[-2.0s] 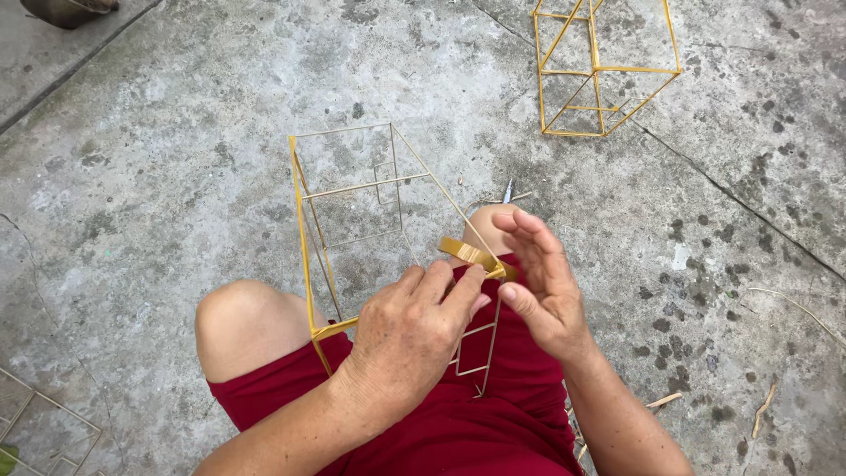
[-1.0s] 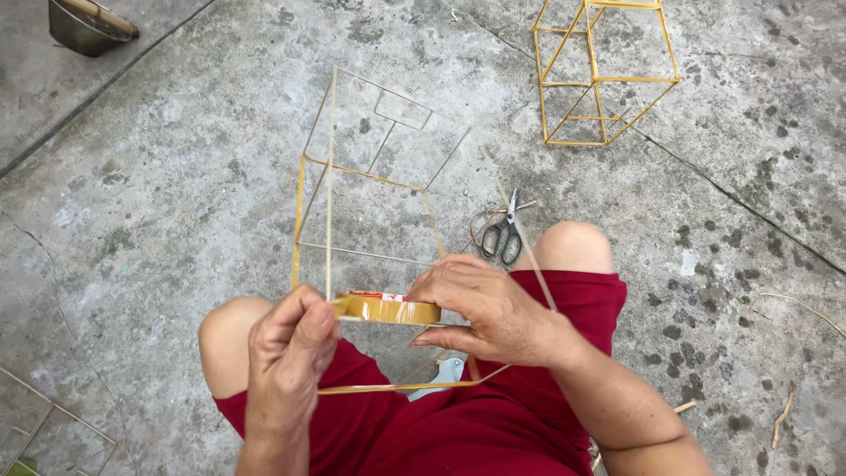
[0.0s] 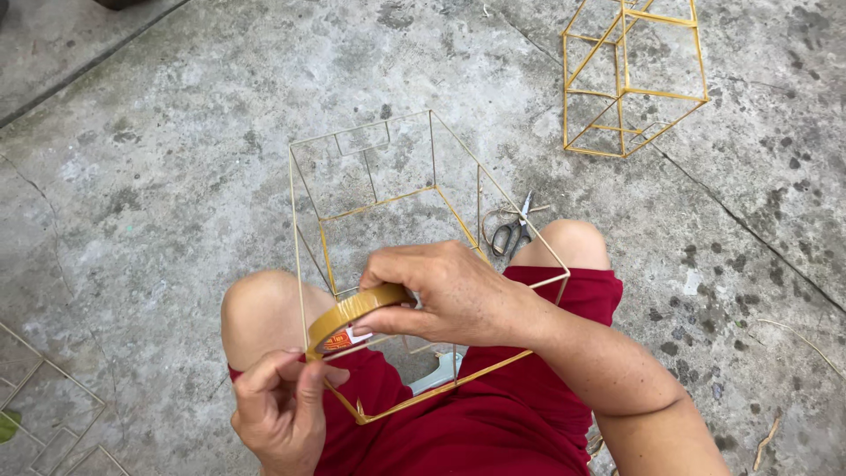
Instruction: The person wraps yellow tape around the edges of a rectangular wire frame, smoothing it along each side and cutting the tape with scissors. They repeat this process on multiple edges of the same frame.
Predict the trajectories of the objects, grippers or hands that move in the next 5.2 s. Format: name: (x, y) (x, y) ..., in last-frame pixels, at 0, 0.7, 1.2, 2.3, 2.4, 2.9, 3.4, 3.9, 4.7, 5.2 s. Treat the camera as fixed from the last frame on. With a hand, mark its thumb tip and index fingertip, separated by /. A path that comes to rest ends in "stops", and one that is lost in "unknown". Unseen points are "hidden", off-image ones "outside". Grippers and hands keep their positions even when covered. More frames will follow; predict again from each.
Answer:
rectangular wire frame: (410, 258) (382, 260) (409, 254) (409, 257) (411, 260) (416, 259) (417, 257) (418, 262) (420, 253) (285, 299)
roll of yellow tape: (357, 319) (444, 300) (621, 269) (578, 268) (578, 267) (583, 269) (591, 275) (572, 243) hidden hidden
left hand: (319, 365)/(290, 356) (322, 372)/(306, 364) (325, 378)/(308, 368) (332, 368)/(307, 364) (325, 366)/(311, 348) (340, 363)/(335, 340) (401, 345)/(420, 294) (477, 291)/(484, 268) (523, 229)/(522, 211) (403, 306)/(398, 287)
right hand: (361, 336)/(377, 300) (437, 329)/(424, 293) (625, 298)/(634, 260) (437, 342)/(421, 317) (435, 342)/(419, 323) (438, 336)/(420, 315) (441, 334)/(431, 295) (580, 262)/(581, 227) unknown

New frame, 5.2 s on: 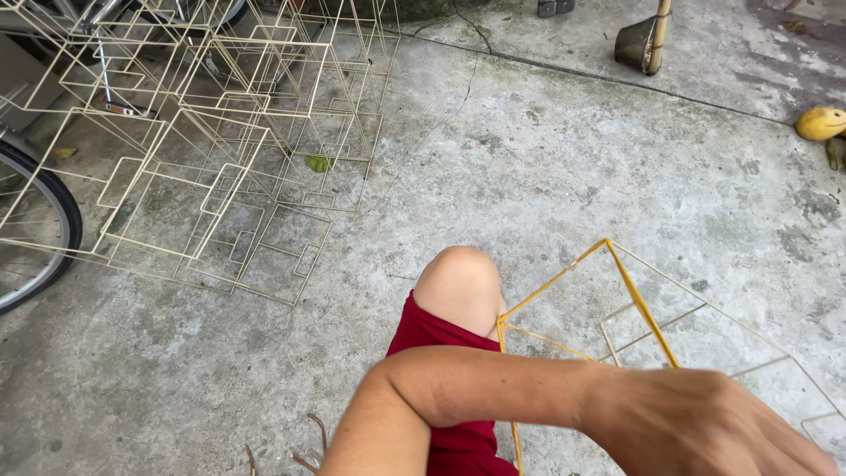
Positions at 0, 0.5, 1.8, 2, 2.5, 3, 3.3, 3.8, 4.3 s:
rectangular wire frame: (648, 370) (601, 374) (660, 417) (606, 415) (564, 397) (589, 409) (693, 451) (696, 449) (706, 454)
roll of yellow tape: hidden (651, 429) outside outside outside outside outside outside outside
left hand: outside (614, 365)/(627, 360) (518, 333)/(525, 327) (477, 313)/(472, 310) (428, 282)/(423, 281) (461, 297)/(446, 297) (524, 337)/(516, 336) (571, 363)/(576, 355) (590, 406)/(604, 388)

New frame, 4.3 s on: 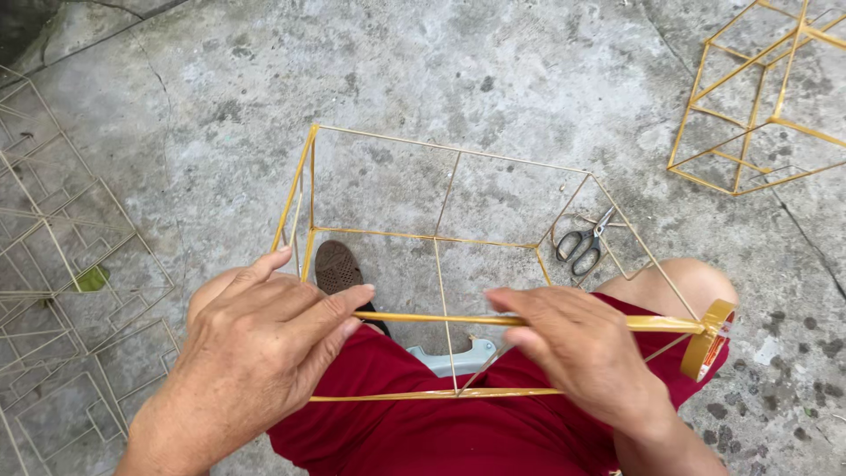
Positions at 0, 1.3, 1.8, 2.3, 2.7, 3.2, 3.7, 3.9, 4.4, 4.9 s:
rectangular wire frame: (463, 271) (514, 273) (501, 266) (504, 254) (569, 277) (562, 294) (497, 260) (491, 240) (488, 234) (492, 243)
roll of yellow tape: (709, 340) (790, 364) (742, 328) (729, 360) (802, 398) (525, 354) (450, 298) (445, 324) (750, 319) (723, 286)
left hand: (352, 328)/(355, 300) (476, 308)/(478, 272) (666, 373)/(702, 318) (757, 377)/(720, 355) (827, 471)/(745, 430) (463, 339)/(459, 328) (395, 281)/(405, 270) (395, 302)/(401, 276) (380, 309)/(374, 300) (373, 309)/(376, 310)
right hand: (504, 340)/(500, 305) (546, 330)/(575, 274) (743, 374)/(764, 343) (720, 382)/(709, 366) (781, 388)/(800, 376) (540, 351)/(586, 336) (462, 322)/(496, 300) (458, 382)/(481, 338) (731, 370)/(766, 338) (700, 314)/(740, 301)

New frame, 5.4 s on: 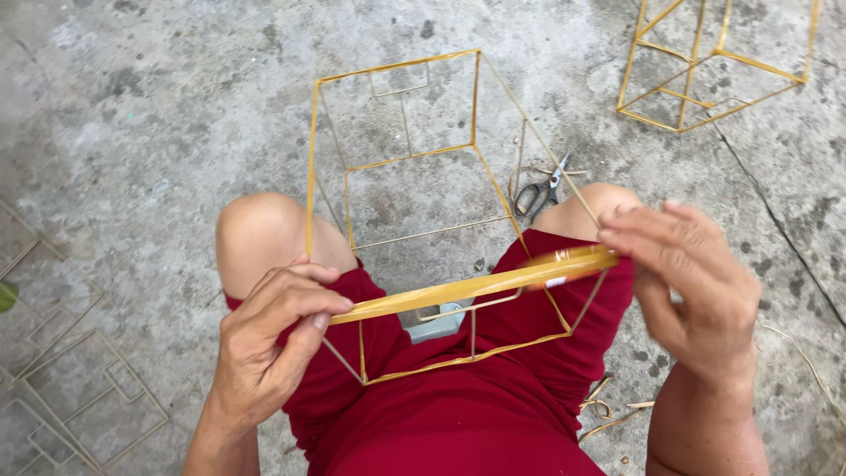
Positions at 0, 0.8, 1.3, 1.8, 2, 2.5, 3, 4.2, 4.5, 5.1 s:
rectangular wire frame: (443, 218) (436, 217) (437, 224) (458, 223) (476, 230) (482, 226) (471, 224) (441, 218) stops
roll of yellow tape: (562, 264) (559, 245) (565, 235) (597, 238) (636, 252) (568, 287) (355, 262) (757, 187) (773, 184) (750, 165)
left hand: (325, 310)/(338, 301) (397, 320)/(394, 303) (497, 314)/(507, 251) (590, 244)/(590, 220) (628, 278)/(597, 269) (513, 366)/(459, 317) (286, 264)/(295, 256) (252, 298)/(252, 295) (247, 296)/(252, 295) (237, 304)/(252, 301)
right hand: (625, 254)/(609, 236) (466, 326)/(454, 271) (567, 277)/(574, 236) (585, 253)/(586, 238) (631, 257)/(639, 249) (589, 253)/(608, 246) (371, 271)/(403, 250) (744, 190)/(774, 179) (753, 172)/(784, 160) (705, 159)/(735, 156)

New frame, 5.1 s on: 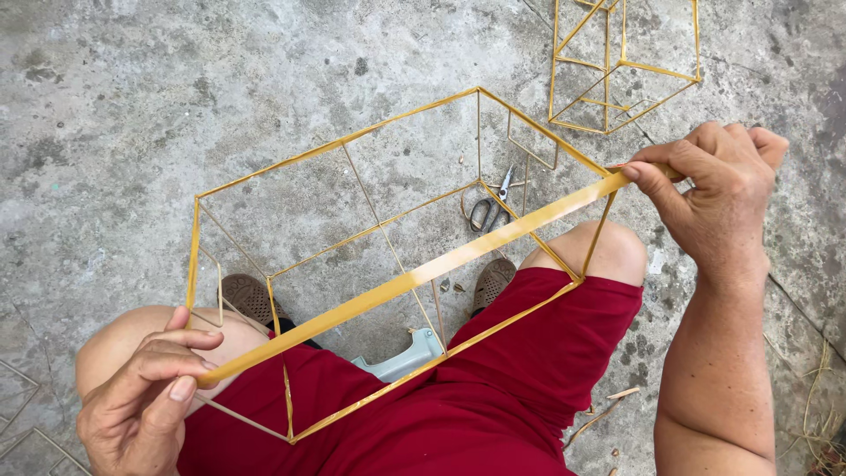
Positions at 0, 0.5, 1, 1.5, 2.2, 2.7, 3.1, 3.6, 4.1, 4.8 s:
rectangular wire frame: (397, 258) (389, 251) (380, 253) (379, 258) (406, 247) (431, 252) (418, 265) (462, 248) (547, 220) (417, 203)
roll of yellow tape: (657, 171) (603, 183) (537, 207) (542, 217) (570, 200) (615, 187) (582, 177) (576, 206) (575, 223) (412, 265)
left hand: (186, 380)/(202, 373) (201, 378)/(211, 379) (210, 357)/(215, 360) (297, 350)/(289, 371) (418, 304)/(382, 320) (472, 272)/(444, 249) (568, 178)/(550, 173) (616, 172)/(584, 188) (451, 200)/(450, 207) (329, 277)/(334, 268)
right hand: (619, 169)/(643, 163) (525, 218)/(514, 205) (389, 315)/(385, 297) (390, 335)/(382, 303) (440, 305)/(442, 269) (562, 222)/(579, 198) (601, 196)/(623, 151) (603, 192)/(595, 174) (592, 316)/(622, 203) (433, 288)/(438, 262)

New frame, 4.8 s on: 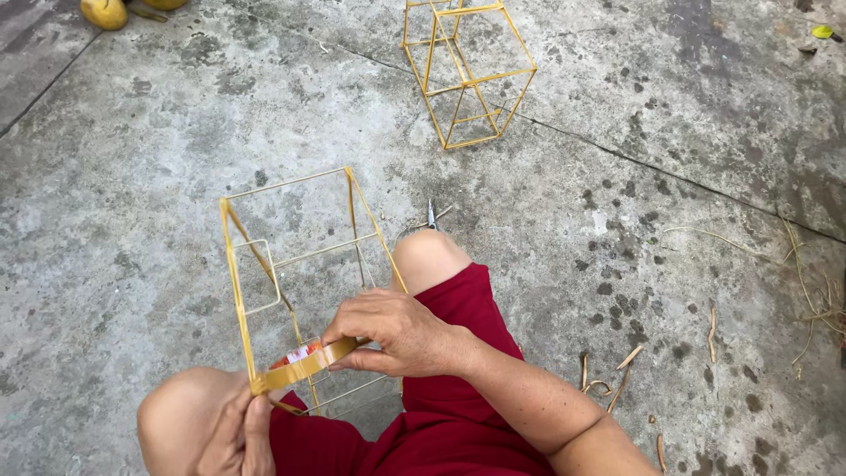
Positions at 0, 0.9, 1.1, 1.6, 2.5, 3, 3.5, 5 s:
rectangular wire frame: (317, 291) (306, 288) (300, 286) (305, 286) (309, 285) (312, 295) (307, 286) (294, 323)
roll of yellow tape: (307, 361) (291, 340) (284, 339) (277, 341) (283, 337) (286, 336) (274, 337) (271, 332)
black-handled scissors: (431, 218) (431, 218) (431, 218) (431, 218) (450, 245) (445, 244) (443, 240) (381, 379)
left hand: (255, 399)/(260, 387) (258, 384)/(264, 361) (252, 389)/(259, 369) (244, 392)/(248, 376) (253, 386)/(258, 363) (259, 386)/(261, 370) (248, 387)/(251, 366) (247, 388)/(245, 366)
right hand: (337, 371)/(332, 346) (382, 299)/(371, 273) (488, 205)/(482, 195) (421, 237)/(423, 223) (448, 246)/(450, 232) (430, 255)/(435, 236) (433, 248)/(442, 228) (382, 436)/(361, 364)

